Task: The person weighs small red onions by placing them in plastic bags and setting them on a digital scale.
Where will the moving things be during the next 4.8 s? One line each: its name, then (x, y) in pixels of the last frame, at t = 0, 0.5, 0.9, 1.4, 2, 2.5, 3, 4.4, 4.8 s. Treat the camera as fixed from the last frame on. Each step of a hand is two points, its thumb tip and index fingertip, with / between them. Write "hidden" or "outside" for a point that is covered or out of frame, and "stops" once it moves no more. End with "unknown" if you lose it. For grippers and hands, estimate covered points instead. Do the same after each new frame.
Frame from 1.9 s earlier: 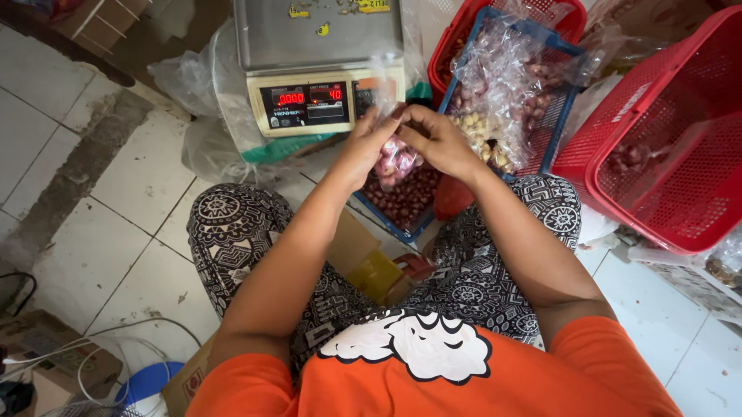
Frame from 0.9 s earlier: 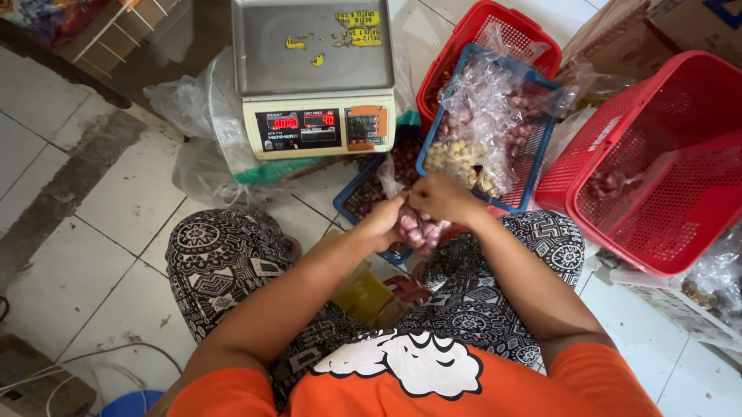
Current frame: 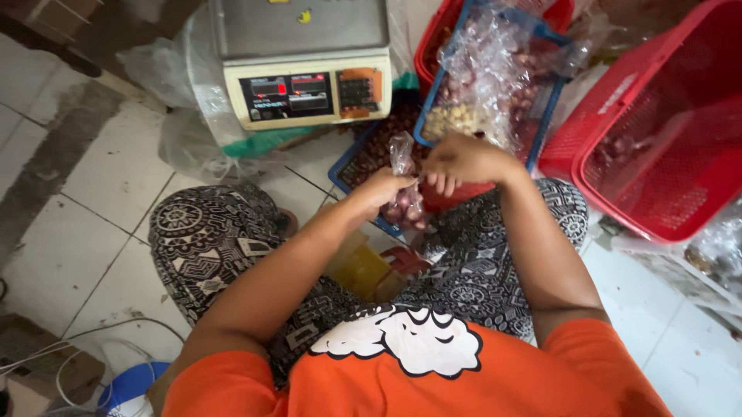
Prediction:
clear plastic bag of small red onions: (403, 205) (407, 207) (401, 201) (387, 192) (370, 194) (361, 190) (368, 134) (385, 167) (385, 149)
left hand: (413, 180)/(418, 185) (423, 180)/(426, 186) (417, 173)/(418, 180) (411, 163)/(407, 159) (389, 155)/(383, 164) (378, 178)/(369, 172) (372, 121)/(363, 119) (373, 134)/(369, 123) (385, 142)/(386, 129)
right hand: (429, 169)/(430, 179) (413, 152)/(410, 151) (425, 155)/(424, 141) (446, 118)/(449, 111) (440, 121)/(434, 90) (392, 176)/(388, 177) (398, 116)/(394, 124) (383, 149)/(384, 138) (393, 137)/(395, 130)

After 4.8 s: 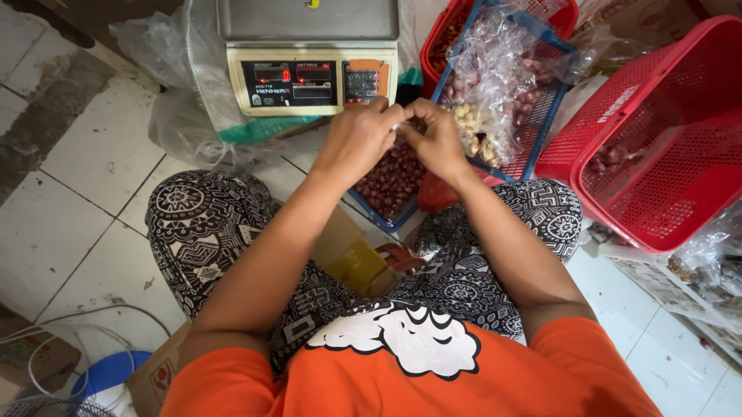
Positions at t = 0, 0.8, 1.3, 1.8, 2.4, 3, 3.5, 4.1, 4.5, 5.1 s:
clear plastic bag of small red onions: (392, 139) (387, 144) (397, 149) (399, 147) (403, 150) (398, 154) (401, 164) (385, 156) (383, 147) (382, 171)
left hand: (393, 132)/(395, 118) (387, 119)/(383, 116) (391, 131)/(390, 123) (394, 135)/(393, 123) (396, 135)/(398, 121) (400, 127)/(397, 123) (409, 125)/(408, 131) (384, 130)/(376, 130) (389, 139)/(382, 137) (385, 114)/(380, 114)
right hand: (400, 127)/(402, 121) (399, 130)/(401, 129) (408, 141)/(400, 127) (405, 134)/(402, 127) (402, 122)/(407, 119) (406, 128)/(412, 122) (412, 131)/(414, 123) (391, 146)/(394, 132) (376, 148)/(376, 130) (374, 136)/(374, 140)

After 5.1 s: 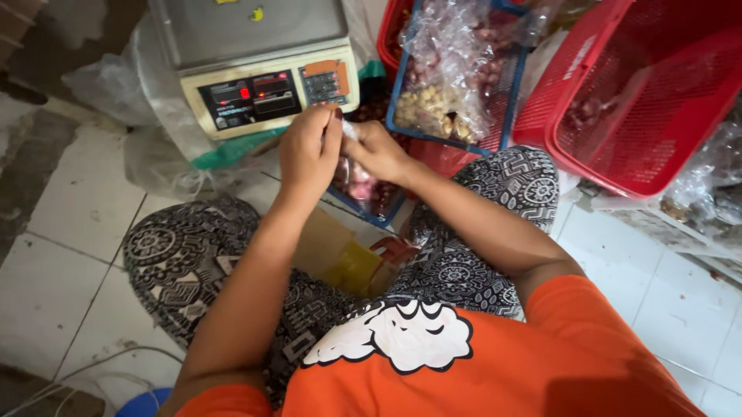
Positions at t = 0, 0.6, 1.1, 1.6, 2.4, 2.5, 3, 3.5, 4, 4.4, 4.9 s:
clear plastic bag of small red onions: (355, 176) (344, 193) (513, 55) (594, 80) hidden hidden hidden hidden hidden hidden hidden
clear plastic bag of small red onions: hidden hidden hidden hidden hidden (416, 76) (350, 19) (288, 22) (288, 22) (314, 85) (346, 160)
left hand: (342, 120)/(338, 121) (315, 115)/(325, 114) (333, 117)/(345, 116) (345, 123)/(356, 124) (359, 131)/(367, 134) (358, 130)/(367, 133) (360, 132)/(367, 132) (363, 136)/(370, 139) (370, 140)/(376, 142) (344, 118)/(333, 103) (325, 114)/(323, 117)
right hand: (341, 143)/(342, 147) (329, 171)/(328, 173) (540, 37)/(524, 37) (513, 32)/(500, 29) (403, 74)/(401, 62) (406, 59)/(408, 52) outside (367, 2)/outside (354, 25)/outside (331, 62)/(331, 58) (322, 100)/(324, 101)

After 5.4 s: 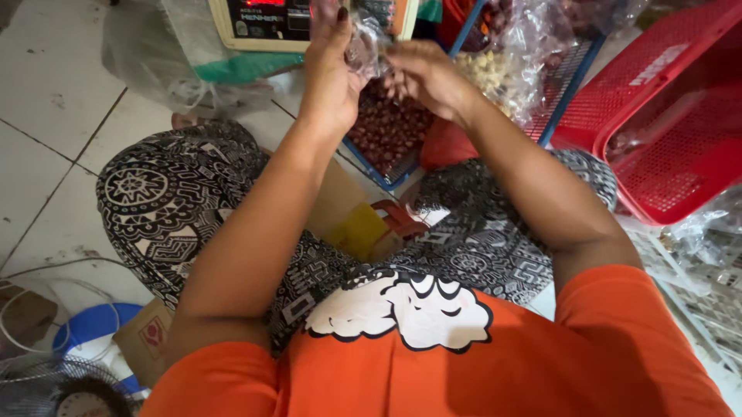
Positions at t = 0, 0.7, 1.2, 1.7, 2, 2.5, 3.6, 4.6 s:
clear plastic bag of small red onions: (362, 49) (335, 63) (341, 55) (350, 64) (373, 62) (405, 87) outside outside
left hand: (339, 16)/(348, 20) (329, 15)/(327, 30) (342, 41)/(333, 30) (352, 41)/(349, 42) (367, 36)/(371, 31) (404, 49)/(414, 38) (396, 56)/(400, 44) (395, 60)/(394, 54)
right hand: (391, 60)/(386, 64) (350, 126)/(350, 120) (361, 100)/(359, 93) (354, 98)/(352, 88) (384, 81)/(379, 69) (423, 80)/(419, 55) outside outside

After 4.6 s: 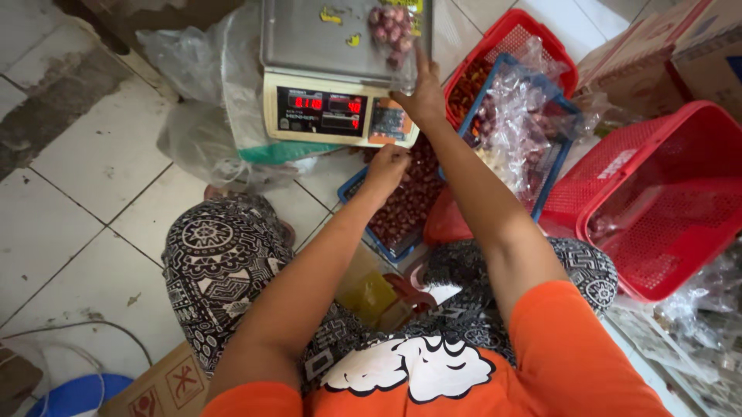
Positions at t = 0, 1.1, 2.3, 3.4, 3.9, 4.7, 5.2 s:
clear plastic bag of small red onions: (393, 31) (433, 209) (409, 153) (414, 196) (424, 174) (421, 185) (436, 190)
left hand: (407, 159)/(406, 155) (455, 185)/(451, 194) (422, 142)/(421, 135) (417, 153)/(417, 147) (436, 154)/(435, 148) (423, 159)/(422, 152) (438, 172)/(443, 159)
right hand: (399, 89)/(419, 61) (498, 139)/(493, 140) (446, 172)/(435, 174) (435, 174)/(437, 165) (437, 163)/(441, 156) (444, 172)/(441, 162) (450, 167)/(456, 154)

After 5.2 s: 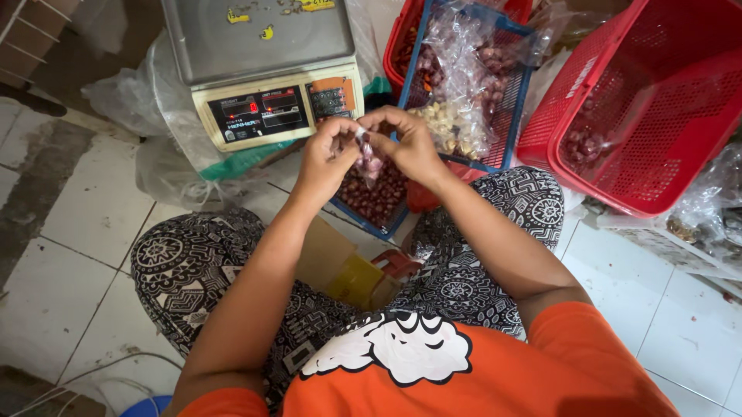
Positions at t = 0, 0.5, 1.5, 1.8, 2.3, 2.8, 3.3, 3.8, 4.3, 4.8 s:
clear plastic bag of small red onions: (369, 162) (366, 160) (361, 152) (359, 165) (374, 169) (637, 56) hidden hidden hidden hidden
clear plastic bag of small red onions: hidden hidden hidden hidden hidden hidden hidden (463, 56) (395, 52) (319, 47)
left hand: (359, 145)/(359, 130) (359, 134)/(359, 112) (365, 142)/(362, 140) (369, 144)/(359, 125) (374, 150)/(374, 141) (359, 146)/(360, 131) (365, 147)/(367, 136) (369, 143)/(370, 135) (377, 152)/(374, 145) (381, 181)/(373, 179)
right hand: (366, 136)/(367, 122) (367, 129)/(373, 126) (364, 153)/(360, 130) (357, 148)/(360, 142) (388, 109)/(391, 115) (658, 36)/(656, 45) (482, 29)/(485, 11) (462, 44)/(470, 37) unknown

